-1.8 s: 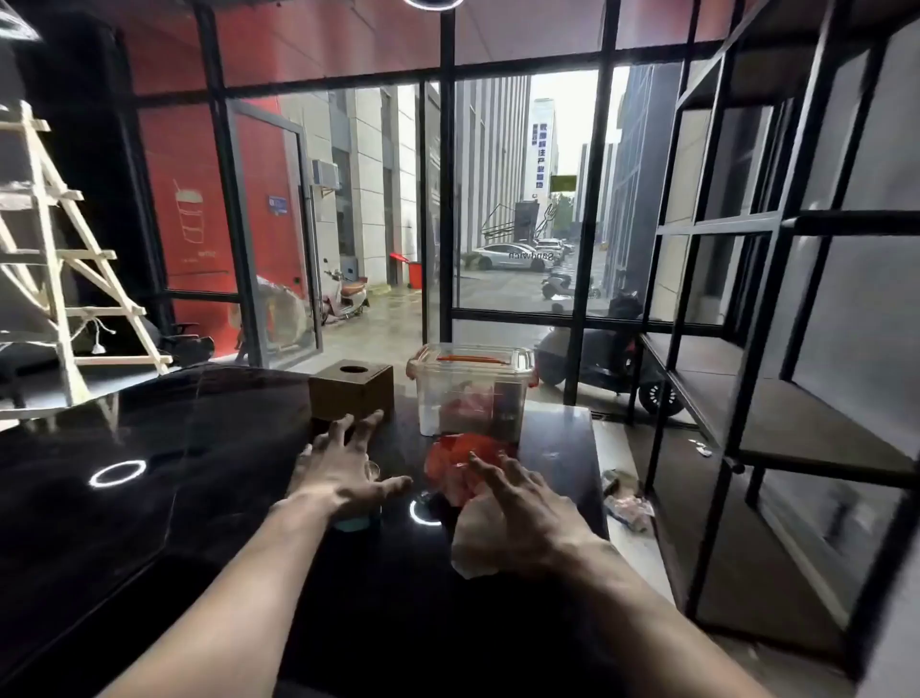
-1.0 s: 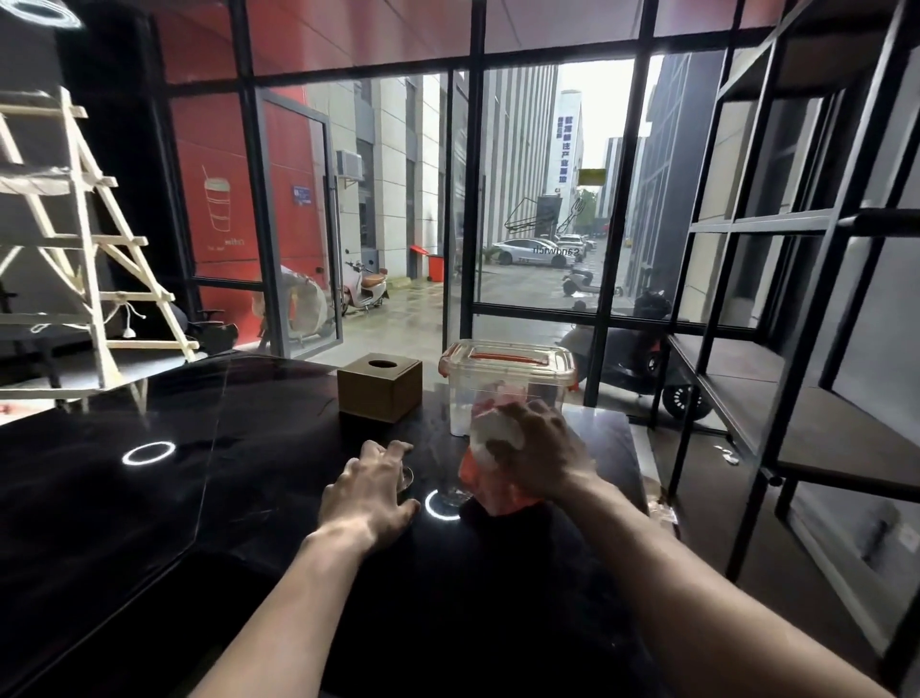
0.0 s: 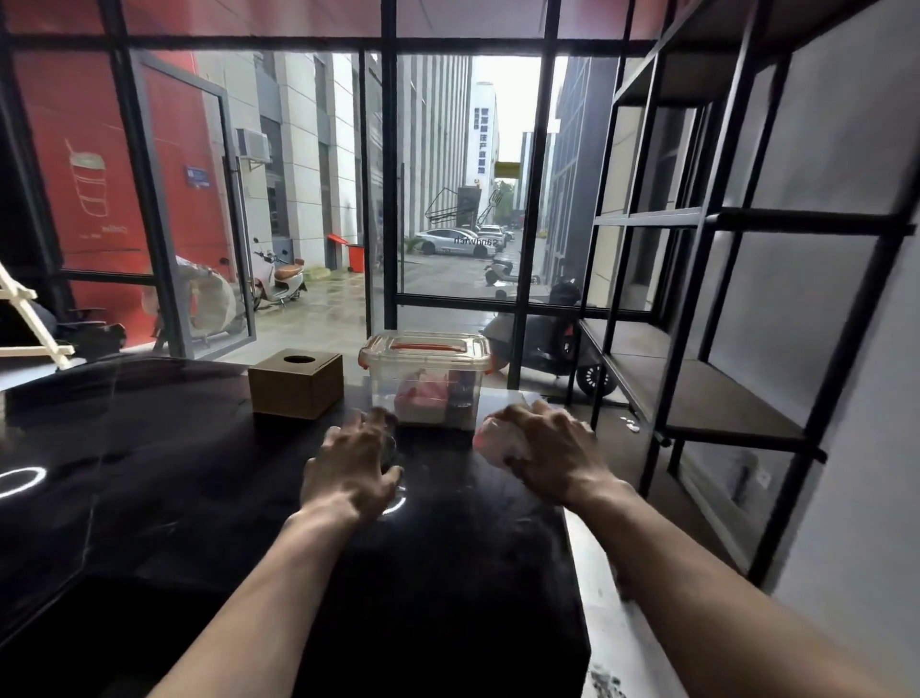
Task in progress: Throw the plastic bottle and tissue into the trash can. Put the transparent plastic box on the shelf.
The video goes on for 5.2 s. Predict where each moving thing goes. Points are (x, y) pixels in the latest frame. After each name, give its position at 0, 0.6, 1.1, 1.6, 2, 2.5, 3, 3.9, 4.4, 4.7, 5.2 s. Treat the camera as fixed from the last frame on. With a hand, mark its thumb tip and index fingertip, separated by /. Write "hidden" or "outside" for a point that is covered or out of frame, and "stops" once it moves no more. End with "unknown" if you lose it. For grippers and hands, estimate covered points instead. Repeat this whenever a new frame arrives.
small clear plastic bottle: (379, 442) (662, 465) (699, 530) (614, 676) outside hidden hidden hidden hidden hidden hidden
crumpled white tissue with red wrapper: (499, 440) (745, 470) (760, 523) (669, 669) outside outside outside hidden hidden hidden hidden
left hand: (406, 469)/(396, 420) (670, 494)/(651, 436) (704, 551)/(689, 502) (631, 694)/(614, 645) outside outside outside outside/(634, 654) outside/(713, 604) outside/(754, 577) (848, 648)/(726, 507)
right hand: (503, 457)/(498, 416) (757, 489)/(742, 447) (775, 544)/(759, 506) (675, 685)/(665, 651) outside outside outside outside/(688, 661) outside/(808, 633) outside/(880, 615) (895, 636)/(846, 536)

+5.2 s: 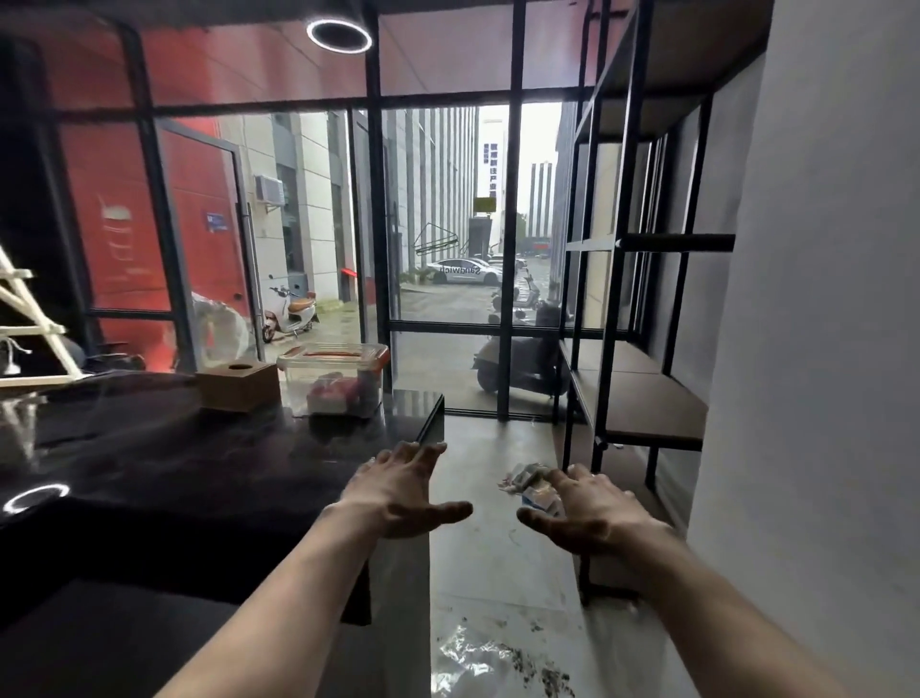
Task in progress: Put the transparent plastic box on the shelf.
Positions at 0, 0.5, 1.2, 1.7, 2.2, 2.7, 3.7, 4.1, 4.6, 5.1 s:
transparent plastic box with orange handle: (333, 380) (333, 380) (339, 382) (350, 382) (458, 406) (582, 431) (552, 367) (529, 349) (516, 323) (527, 314)
left hand: (470, 507)/(446, 438) (298, 373)/(288, 351) (291, 339)/(295, 351) (304, 353)/(302, 346) (410, 374)/(404, 365) (539, 392)/(528, 381) (525, 343)/(514, 342) (509, 330)/(501, 329) (501, 310)/(492, 310) (513, 305)/(515, 303)
right hand: (521, 509)/(541, 461) (361, 403)/(395, 381) (365, 349)/(389, 351) (376, 356)/(399, 352) (499, 377)/(521, 370) (635, 396)/(654, 392) (578, 342)/(589, 341) (551, 332)/(558, 330) (534, 308)/(539, 308) (543, 305)/(548, 307)

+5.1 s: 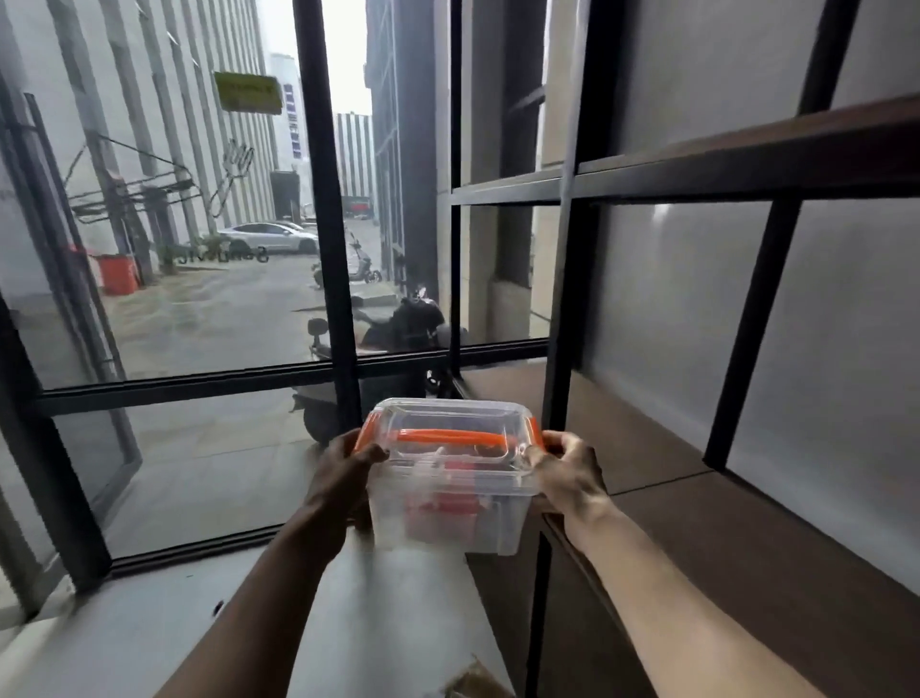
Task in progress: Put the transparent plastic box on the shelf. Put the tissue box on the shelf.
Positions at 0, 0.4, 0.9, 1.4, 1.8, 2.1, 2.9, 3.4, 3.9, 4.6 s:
transparent plastic box with orange handle: (450, 474) (610, 448) (760, 505) (759, 594) (748, 617) (746, 612) (741, 622) stops
left hand: (383, 453)/(387, 434) (560, 422)/(558, 407) (702, 460)/(715, 455) (704, 539)/(712, 528) (693, 565)/(700, 544) (699, 561)/(705, 537) (700, 603)/(764, 555) outside unknown
right hand: (524, 443)/(535, 436) (672, 438)/(691, 436) (836, 517)/(870, 532) (783, 600)/(847, 629) (761, 625)/(816, 641) (768, 614)/(845, 642) (758, 646)/(895, 682) unknown

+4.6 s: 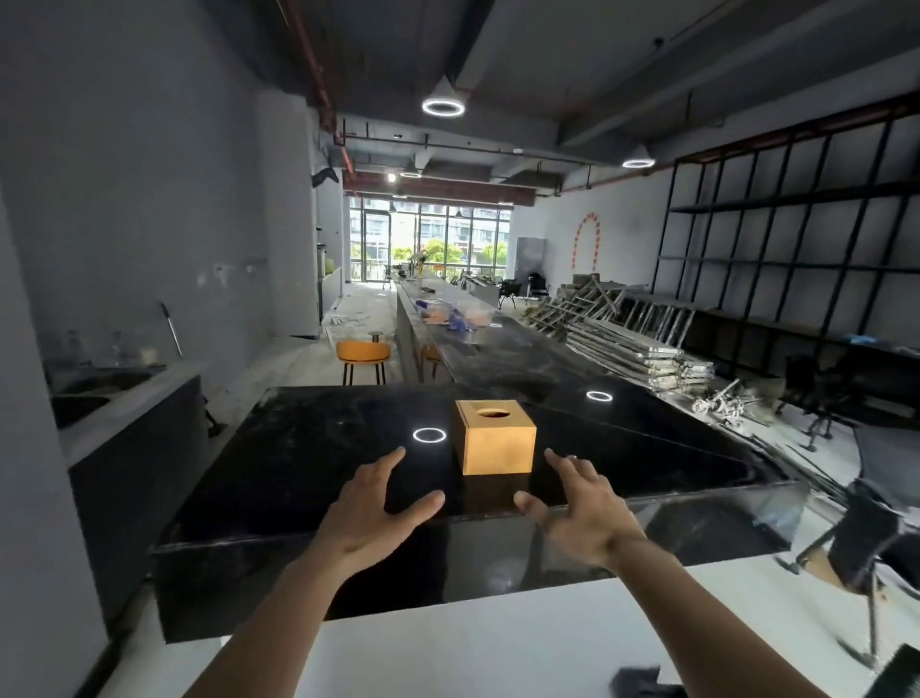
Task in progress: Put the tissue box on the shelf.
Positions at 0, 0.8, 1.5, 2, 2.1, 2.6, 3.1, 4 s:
wooden tissue box: (494, 436) (496, 432) (329, 456) hidden hidden hidden hidden hidden
left hand: (444, 492)/(405, 442) (471, 415)/(454, 415) (294, 444)/(279, 440) unknown
right hand: (517, 490)/(549, 445) (514, 409)/(520, 415) (354, 419)/(353, 419) unknown

